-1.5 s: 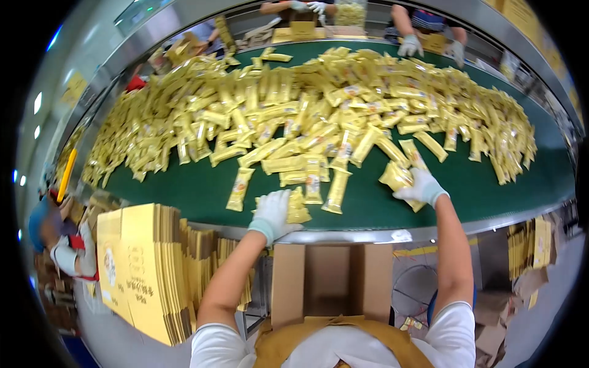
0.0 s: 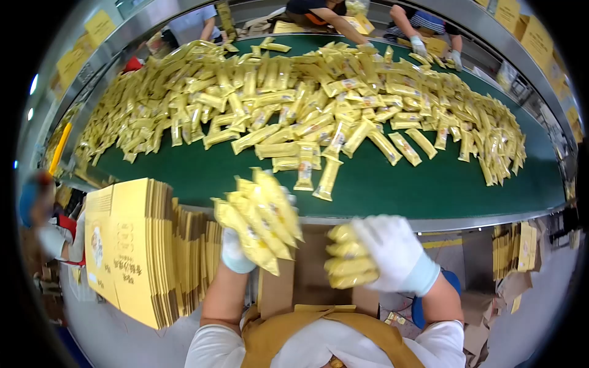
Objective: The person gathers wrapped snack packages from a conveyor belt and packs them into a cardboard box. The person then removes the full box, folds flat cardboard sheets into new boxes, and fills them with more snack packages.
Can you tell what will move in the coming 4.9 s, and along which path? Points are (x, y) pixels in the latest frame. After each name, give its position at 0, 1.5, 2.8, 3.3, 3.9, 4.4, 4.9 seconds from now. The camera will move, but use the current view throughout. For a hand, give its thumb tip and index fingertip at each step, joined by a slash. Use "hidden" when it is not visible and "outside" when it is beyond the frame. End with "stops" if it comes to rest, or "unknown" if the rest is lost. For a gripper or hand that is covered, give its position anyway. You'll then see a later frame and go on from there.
bunch of yellow snack packages: (259, 220) (320, 251) stops
bunch of yellow snack packages: (352, 256) (313, 289) (317, 285) stops
bunch of yellow snack packages: hidden hidden (295, 201) (276, 175) (333, 174) (293, 192) (294, 179)
bunch of yellow snack packages: hidden hidden (376, 195) (383, 177) (352, 186) (371, 194) (331, 170)
left hand: (215, 230)/(266, 178) (327, 282)/(334, 263) (286, 208)/(290, 191) (271, 189)/(268, 175) (335, 190)/(329, 173) (299, 210)/(301, 178) (295, 202)/(293, 165)
right hand: (358, 274)/(356, 220) (341, 298)/(333, 291) (375, 208)/(388, 184) (383, 189)/(392, 175) (357, 186)/(352, 180) (361, 215)/(374, 178) (338, 187)/(336, 157)

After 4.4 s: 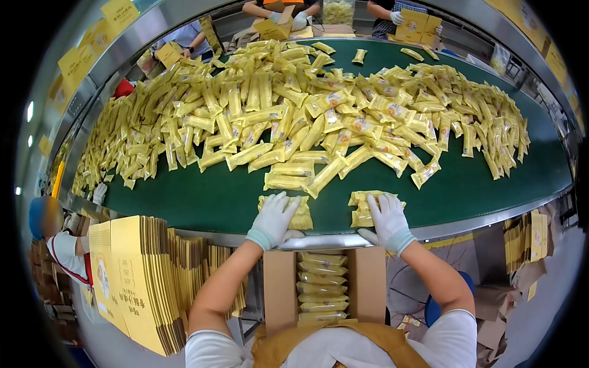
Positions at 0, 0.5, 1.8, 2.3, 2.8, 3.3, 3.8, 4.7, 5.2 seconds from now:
bunch of yellow snack packages: (289, 212) (289, 198) (245, 208) (332, 297) (328, 276) (323, 268) stops
bunch of yellow snack packages: (370, 208) (327, 187) (342, 280) (326, 303) (315, 317) (317, 316) (326, 305) stops
bunch of yellow snack packages: hidden hidden hidden hidden hidden hidden hidden (413, 188) (374, 196)
left hand: (298, 230)/(297, 197) (292, 222)/(287, 184) (259, 234)/(238, 173) (336, 320)/(342, 251) (333, 284)/(341, 253) (325, 292)/(341, 255) (300, 209)/(310, 199) (283, 225)/(269, 198) (263, 214)/(255, 200)
right hand: (362, 230)/(372, 191) (335, 203)/(330, 171) (349, 301)/(329, 252) (307, 313)/(293, 292) (321, 330)/(317, 302) (330, 321)/(321, 309) (396, 169)/(408, 150) (399, 198)/(416, 179) (378, 210)/(379, 189)

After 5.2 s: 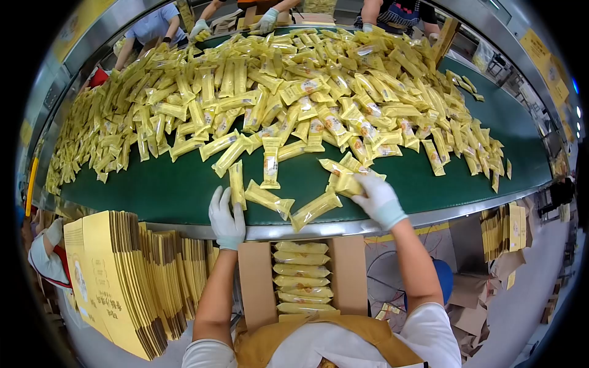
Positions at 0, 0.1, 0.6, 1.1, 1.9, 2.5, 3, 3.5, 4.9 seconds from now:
open yellow cardboard box: (303, 280) (303, 280) (303, 280) (303, 280) (303, 280) (303, 280) (303, 280) (303, 280) (360, 184)
bunch of yellow snack packages: (350, 184) (342, 185) (303, 213) (347, 198) (318, 187) (338, 185) (295, 306) (295, 307) hidden
left hand: (236, 204)/(228, 190) (236, 204)/(228, 190) (234, 204)/(227, 192) (233, 204)/(229, 192) (233, 204)/(228, 193) (232, 203)/(229, 195) (232, 201)/(229, 194) (233, 200)/(230, 194) (325, 234)/(278, 186)
right hand: (355, 198)/(356, 177) (347, 199)/(348, 178) (314, 219)/(309, 206) (344, 216)/(352, 183) (317, 209)/(327, 178) (332, 211)/(351, 157) (311, 323)/(284, 284) (295, 328)/(288, 288) (456, 193)/(437, 194)

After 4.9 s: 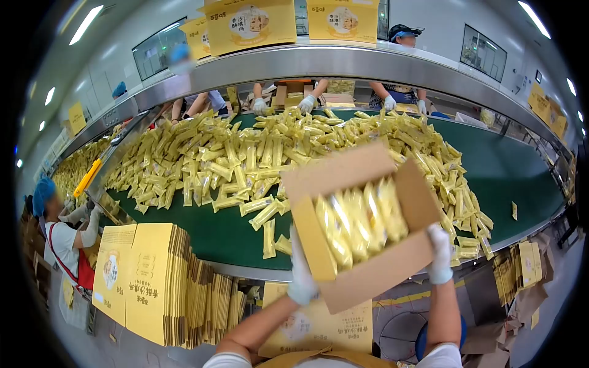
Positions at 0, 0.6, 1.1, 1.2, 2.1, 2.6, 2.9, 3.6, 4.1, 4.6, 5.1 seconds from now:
folding yellow printed carton: (318, 324) (318, 324) (318, 324) (318, 319) (356, 295) (515, 250) (504, 229) (446, 224) (519, 237) (523, 227) (500, 199)
loose heap of yellow snack packages: (467, 235) (467, 235) (467, 235) (467, 235) (467, 235) (467, 235) (467, 235) (423, 224) (410, 232) stops
left hand: (337, 265)/(305, 230) (326, 35)/(317, 30) (305, 261)/(302, 254) (285, 287)/(273, 275) (308, 292)/(306, 272) (369, 288)/(380, 264) (373, 283)/(384, 263) (399, 282)/(411, 262) (407, 278)/(421, 264) (423, 275)/(438, 261) (422, 277)/(444, 261)
right hand: (434, 226)/(421, 230) (399, 48)/(415, 38) (390, 293)/(385, 291) (380, 305)/(380, 300) (419, 327)/(420, 310) (512, 265)/(514, 263) (497, 244)/(500, 242) (430, 242)/(437, 236) (511, 239)/(517, 239) (515, 229)/(520, 231) (504, 225)/(506, 217)

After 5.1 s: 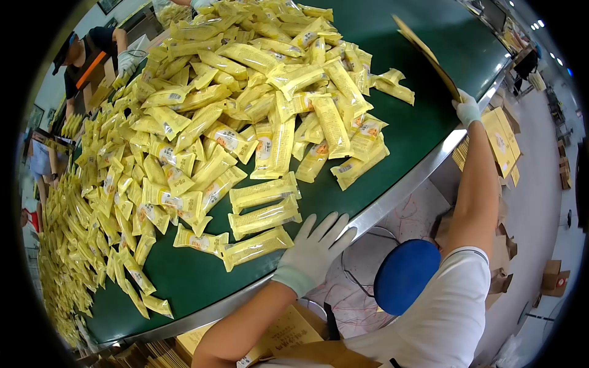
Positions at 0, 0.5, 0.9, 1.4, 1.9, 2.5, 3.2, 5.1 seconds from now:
folding yellow printed carton: (428, 58) (430, 45) (356, 25) (393, 86) (354, 238) outside outside hidden
left hand: (323, 264)/(351, 229) (324, 265)/(353, 229) (327, 257)/(353, 229) (332, 254)/(353, 231) (258, 357)/(230, 312) outside outside unknown
right hand: (451, 99)/(452, 86) (437, 75)/(438, 68) (381, 56)/(380, 49) (394, 143)/(403, 123) (432, 353)/(443, 308) outside/(263, 361) outside unknown

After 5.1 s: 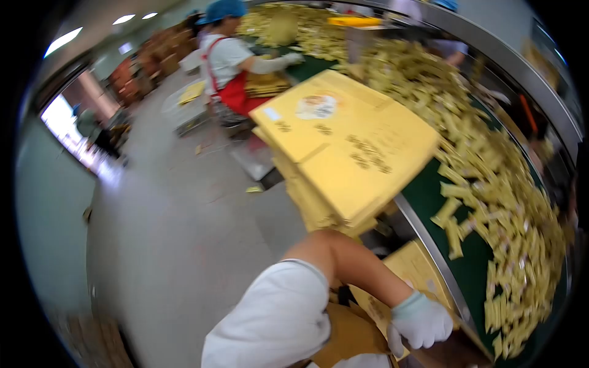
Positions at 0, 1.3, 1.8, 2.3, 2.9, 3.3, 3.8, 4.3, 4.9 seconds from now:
folding yellow printed carton: hidden (439, 317) (437, 318) (445, 325) (431, 308) (433, 308) (432, 304) (426, 300) (426, 300)

